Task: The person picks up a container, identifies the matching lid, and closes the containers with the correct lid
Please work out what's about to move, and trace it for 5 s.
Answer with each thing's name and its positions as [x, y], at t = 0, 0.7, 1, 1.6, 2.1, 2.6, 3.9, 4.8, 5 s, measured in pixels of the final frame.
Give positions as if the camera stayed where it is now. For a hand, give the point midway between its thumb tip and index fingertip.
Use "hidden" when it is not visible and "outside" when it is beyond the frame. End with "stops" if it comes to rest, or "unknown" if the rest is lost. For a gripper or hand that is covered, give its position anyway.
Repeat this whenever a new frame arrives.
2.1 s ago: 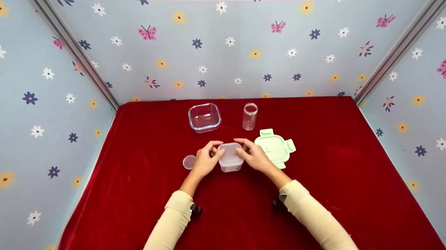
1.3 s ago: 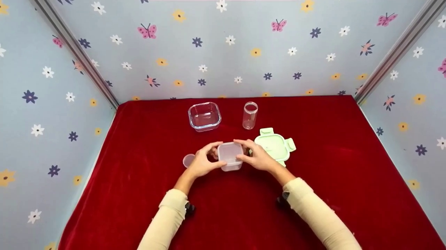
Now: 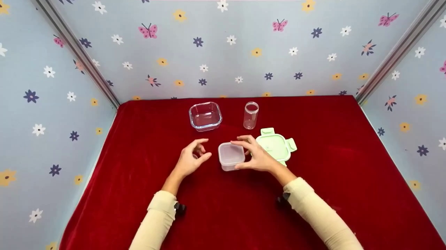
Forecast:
translucent square plastic container with lid: [231, 156] [232, 156] [233, 153] [243, 143] [256, 138] [265, 131] [285, 116] [292, 120] [292, 120]
left hand: [205, 144] [202, 145] [202, 144] [199, 144] [194, 145] [192, 146] [189, 154] [189, 157] [188, 158]
right hand: [227, 152] [227, 155] [229, 151] [239, 142] [250, 136] [260, 130] [281, 115] [287, 118] [287, 118]

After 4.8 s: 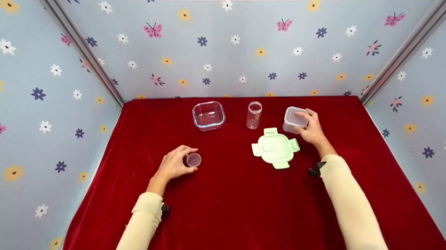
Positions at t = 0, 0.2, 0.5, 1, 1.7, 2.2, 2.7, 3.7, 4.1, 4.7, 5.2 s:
right hand: [290, 118] [290, 118] [292, 117] [293, 117] [292, 105] [288, 102] [278, 103] [259, 107] [254, 106] [251, 107] [250, 108]

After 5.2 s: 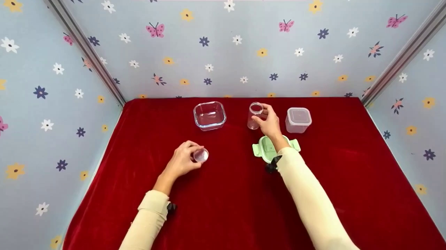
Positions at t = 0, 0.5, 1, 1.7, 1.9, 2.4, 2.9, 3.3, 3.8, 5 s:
small round translucent lid: [201, 155] [200, 153] [201, 153] [200, 150] [200, 149] [202, 146] [206, 144] [209, 141] [215, 140] [219, 135]
clear cylindrical glass jar: [254, 116] [255, 116] [254, 116] [253, 122] [252, 124] [248, 133] [246, 142] [244, 147] [243, 152] [244, 152]
left hand: [198, 152] [197, 150] [198, 150] [195, 146] [196, 144] [197, 140] [201, 137] [204, 135] [209, 135] [214, 129]
right hand: [251, 108] [252, 107] [251, 107] [251, 114] [249, 117] [245, 125] [243, 134] [241, 141] [239, 145] [247, 134]

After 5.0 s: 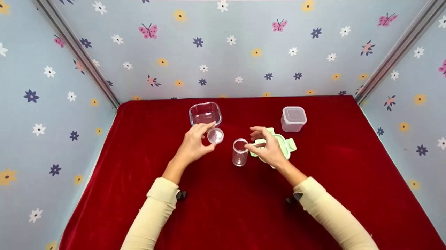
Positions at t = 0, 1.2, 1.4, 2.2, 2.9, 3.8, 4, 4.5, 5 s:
small round translucent lid: [215, 136] [227, 133] [231, 134] [238, 136] [243, 134] [240, 136] stops
left hand: [210, 130] [222, 128] [226, 129] [235, 132] [227, 127] [229, 134] stops

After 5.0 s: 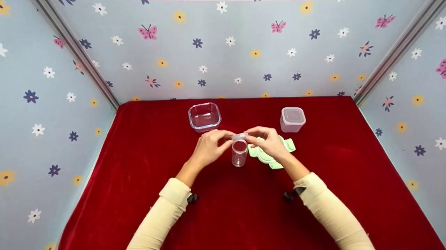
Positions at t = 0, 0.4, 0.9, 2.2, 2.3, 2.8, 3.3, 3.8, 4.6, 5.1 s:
left hand: [229, 136] [230, 137] [230, 136] [230, 139] [230, 139] [231, 142] [231, 143] [231, 145] [225, 144] [212, 147]
right hand: [241, 133] [241, 135] [240, 135] [240, 138] [240, 138] [240, 141] [240, 142] [240, 144] [242, 138] [230, 140]

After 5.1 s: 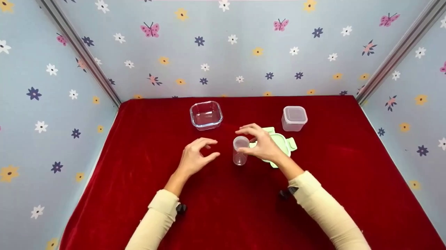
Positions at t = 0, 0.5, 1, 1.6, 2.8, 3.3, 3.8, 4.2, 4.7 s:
small round translucent lid: [241, 144] [241, 143] [241, 144] [241, 141] [251, 131] stops
clear cylindrical glass jar: [240, 153] [240, 152] [240, 152] [240, 149] [242, 142] [242, 141] stops
left hand: [213, 145] [203, 147] [201, 147] [200, 148] [204, 149] [214, 146] [226, 143] [230, 141] [233, 142]
right hand: [232, 139] [230, 142] [231, 144] [231, 140] [239, 128] stops

